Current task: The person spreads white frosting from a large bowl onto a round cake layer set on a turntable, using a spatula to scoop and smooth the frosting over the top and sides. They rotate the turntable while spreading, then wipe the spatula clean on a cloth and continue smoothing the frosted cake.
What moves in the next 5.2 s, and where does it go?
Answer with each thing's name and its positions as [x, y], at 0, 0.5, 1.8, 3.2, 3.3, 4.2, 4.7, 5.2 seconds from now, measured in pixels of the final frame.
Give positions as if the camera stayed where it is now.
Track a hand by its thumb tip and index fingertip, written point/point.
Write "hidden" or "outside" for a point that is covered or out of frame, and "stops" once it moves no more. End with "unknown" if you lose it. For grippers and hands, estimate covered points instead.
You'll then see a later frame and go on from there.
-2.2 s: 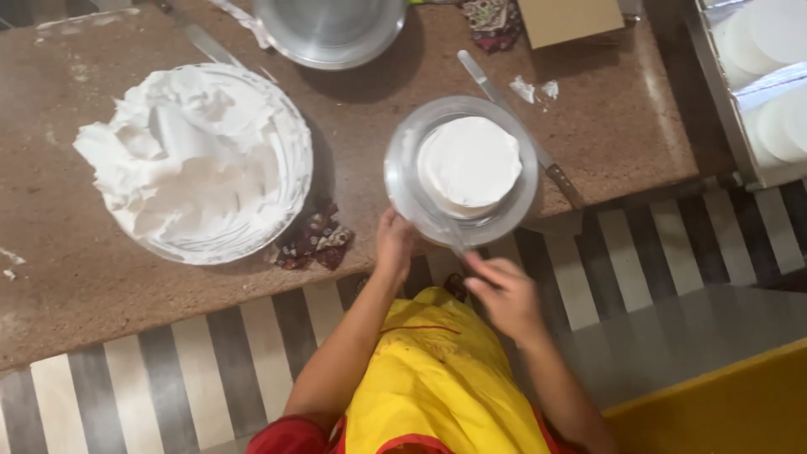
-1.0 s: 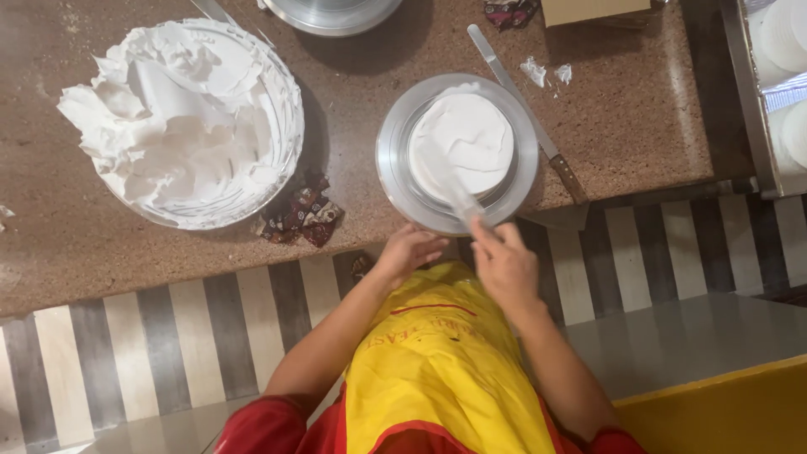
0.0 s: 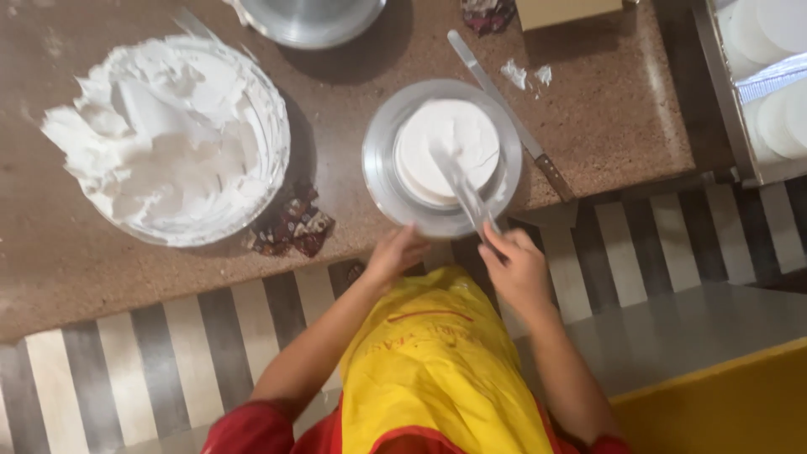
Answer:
black-handled icing spatula: [473, 204] [479, 211] [484, 214] [430, 246] [383, 225] [576, 232] [631, 246] [564, 224]
round white frosted cake: [448, 149] [458, 152] [456, 159] [451, 148] [454, 149] [448, 157] [436, 160] [458, 163]
left hand: [409, 224]/[417, 228] [355, 203]/[365, 220] [384, 247]/[385, 253] [367, 189]/[385, 178] [355, 203]/[365, 192] [367, 126]/[379, 127] [454, 296]/[457, 295] [530, 262]/[520, 209]
right hand: [481, 252]/[486, 226] [491, 260]/[493, 239] [492, 251]/[492, 231] [464, 302]/[455, 274] [413, 271]/[405, 240] [574, 256]/[575, 231] [636, 239]/[624, 207] [544, 222]/[545, 194]

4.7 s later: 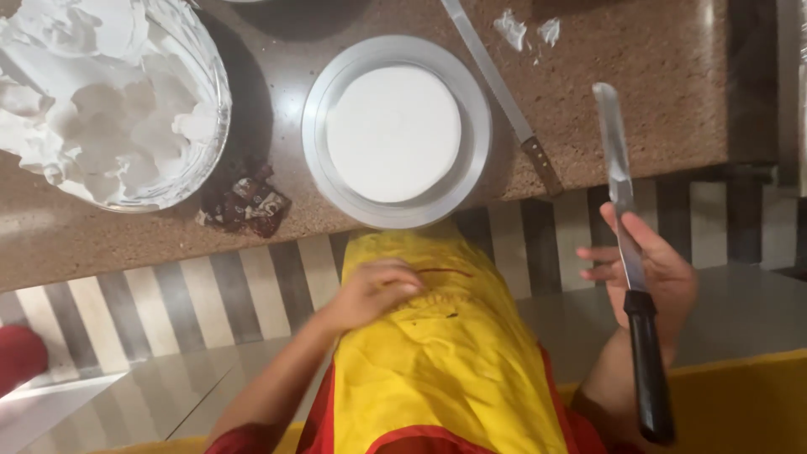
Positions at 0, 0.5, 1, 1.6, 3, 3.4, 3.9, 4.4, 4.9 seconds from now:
black-handled icing spatula: [630, 259] [525, 244] [521, 235] [517, 239] [347, 191] [675, 201] [551, 274] [524, 255] [522, 253]
round metal cake turntable: [396, 132] [415, 138] [419, 144] [416, 141] [412, 124] [408, 119] [412, 133] [417, 135] [417, 139]
round white frosted cake: [393, 134] [418, 140] [418, 150] [417, 144] [423, 116] [409, 115] [409, 139] [413, 142] [412, 146]
left hand: [413, 288]/[418, 286] [497, 266]/[499, 197] [492, 261]/[495, 198] [491, 260]/[494, 199] [345, 181]/[360, 174] [369, 231]/[375, 229] [488, 294]/[499, 250] [480, 281]/[490, 208] [480, 280]/[488, 209]
right hand: [639, 252]/[636, 206] [504, 235]/[509, 200] [499, 229]/[501, 193] [495, 230]/[499, 197] [364, 228]/[375, 224] [675, 271]/[664, 216] [521, 278]/[536, 238] [499, 242]/[504, 205] [497, 241]/[504, 204]

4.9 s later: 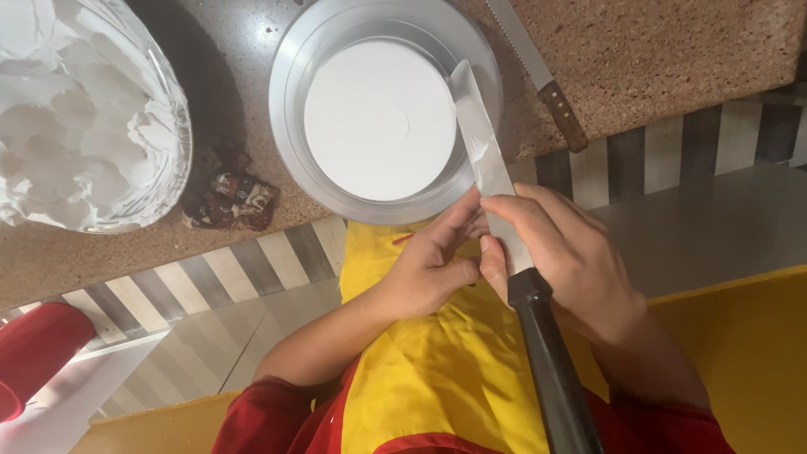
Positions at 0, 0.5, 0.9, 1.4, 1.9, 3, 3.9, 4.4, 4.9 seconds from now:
black-handled icing spatula: [518, 259] [560, 238] [705, 201] [234, 122] [510, 193] [509, 273] [512, 261] [509, 265] [567, 241]
round metal cake turntable: [385, 110] [369, 104] [362, 85] [410, 64] [391, 85] [365, 104] [374, 104] [369, 103] [358, 105]
round white frosted cake: [380, 120] [367, 120] [363, 83] [424, 51] [399, 79] [359, 118] [366, 123] [359, 122] [351, 114]
left hand: [476, 268]/[482, 183] [415, 239]/[424, 229] [324, 167]/[280, 133] [323, 218]/[332, 197] [283, 9]/[304, 4] [467, 289]/[477, 192] [469, 278]/[470, 193] [467, 278]/[467, 191] [299, 185]/[313, 160]
right hand: [489, 242]/[495, 198] [515, 256]/[543, 192] [689, 230]/[699, 217] [260, 147]/[265, 139] [507, 253]/[517, 240] [482, 270]/[488, 219] [485, 255]/[488, 205] [481, 254]/[481, 205] [565, 253]/[557, 206]

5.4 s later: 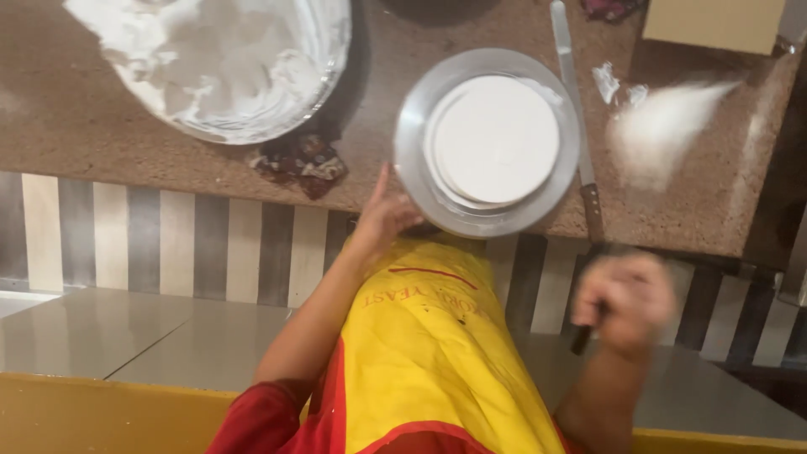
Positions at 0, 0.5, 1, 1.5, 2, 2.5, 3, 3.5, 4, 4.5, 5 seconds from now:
black-handled icing spatula: [624, 233] [349, 160] [575, 280] [568, 270] [455, 249] [344, 171] [662, 157] [649, 172] stops
serrated knife with wooden handle: [579, 129] [579, 129] [579, 129] [579, 129] [579, 129] [579, 129] [579, 129] [637, 121] [764, 77] [656, 196] [373, 177]
round metal cake turntable: [487, 143] [506, 145] [513, 145] [521, 144] [503, 134] [497, 146] [517, 150] [529, 146] [514, 147] [511, 144] [504, 139]
round white frosted cake: [496, 140] [524, 142] [521, 139] [528, 135] [518, 127] [514, 142] [527, 144] [538, 140] [532, 141] [533, 143] [525, 137]
left hand: [406, 203]/[387, 171] [313, 168]/[308, 136] [438, 78]/[446, 79] [410, 191]/[418, 190] [390, 150]/[402, 138] [314, 138]/[306, 116] [414, 149]/[432, 157] [442, 185]/[449, 186] [463, 185]/[458, 162] [480, 190]/[484, 173] [482, 203]/[491, 188]
right hand: [611, 279]/[616, 276] [368, 188]/[378, 185] [562, 301]/[593, 278] [557, 288]/[576, 261] [482, 284]/[480, 261] [382, 208]/[374, 182] [668, 187]/[673, 177] [626, 174]/[631, 164] [758, 121]/[740, 127] outside [509, 163]/[480, 147]

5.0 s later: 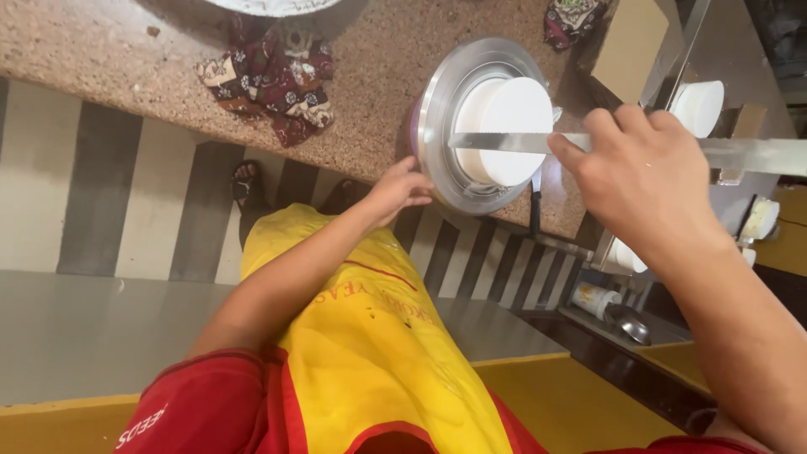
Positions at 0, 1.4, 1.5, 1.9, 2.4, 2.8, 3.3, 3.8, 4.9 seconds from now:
black-handled icing spatula: [536, 195] [536, 195] [536, 195] [536, 195] [536, 195] [536, 195] [536, 195] [536, 195] [589, 174]
serrated knife with wooden handle: [643, 149] [608, 145] [603, 146] [599, 148] [610, 164] [446, 106] [348, 141] [494, 172] [492, 69]
maroon patterned cloth: [269, 78] [269, 78] [269, 78] [269, 78] [269, 78] [269, 78] [269, 78] [269, 78] [247, 30]
round metal cake turntable: [483, 126] [477, 122] [475, 124] [476, 127] [482, 119] [497, 104] [497, 104] [483, 112] [451, 93]
round white frosted cake: [507, 131] [504, 127] [503, 128] [501, 129] [507, 126] [523, 106] [523, 106] [505, 113] [472, 90]
left hand: [430, 184]/[435, 170] [423, 174]/[418, 146] [425, 171]/[428, 145] [416, 149]/[408, 122] [387, 122]/[377, 100] [231, 156]/[237, 133] [273, 152]/[283, 142] [354, 76]/[378, 87] [154, 71]/[167, 51]
right hand: [592, 159]/[556, 134] [567, 152]/[543, 131] [566, 154]/[542, 133] [564, 156]/[541, 134] [569, 170]/[549, 152] [456, 155]/[460, 123] [347, 164]/[344, 137] [495, 181]/[497, 174] [542, 209]/[545, 202]

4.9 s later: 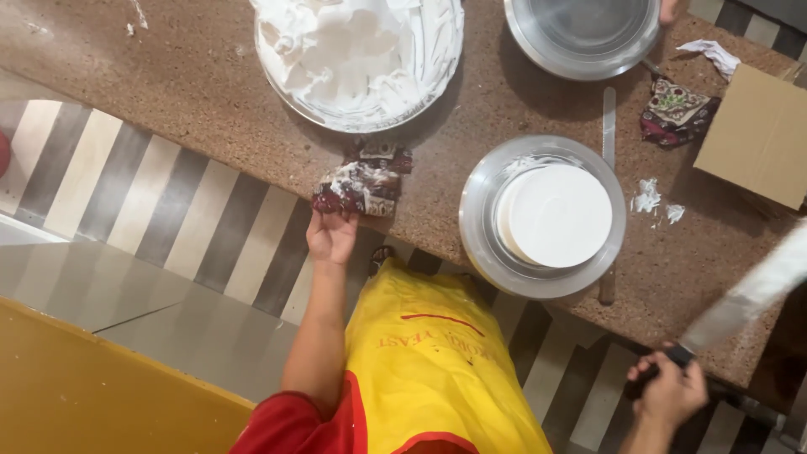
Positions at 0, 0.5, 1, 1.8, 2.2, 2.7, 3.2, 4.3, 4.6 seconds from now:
black-handled icing spatula: [725, 315] [440, 245] [426, 244] [510, 388] outside [574, 345] [564, 332] [602, 352] outside
maroon patterned cloth: [362, 182] [355, 171] [342, 175] [392, 183] [405, 189] stops
round metal cake turntable: [542, 217] [542, 217] [542, 217] [542, 217] [535, 203] [541, 205] [543, 218] [548, 218] [560, 225]
round white frosted cake: [555, 216] [555, 216] [555, 216] [555, 216] [550, 200] [556, 202] [560, 216] [565, 215] [574, 223]
left hand: [313, 206]/[323, 195] [325, 173]/[346, 162] [329, 169]/[360, 155] [366, 177]/[370, 174] [476, 150]/[482, 160] [507, 347]/[516, 334] [522, 352]/[547, 321] [508, 330]/[516, 309] [483, 240]/[487, 198]
right hand: [662, 353]/[666, 345] [454, 331]/[453, 312] [430, 324]/[431, 308] [501, 427]/[506, 419] outside/[583, 453] [556, 346]/[567, 334] [547, 330]/[552, 318] [577, 360]/[591, 349] outside

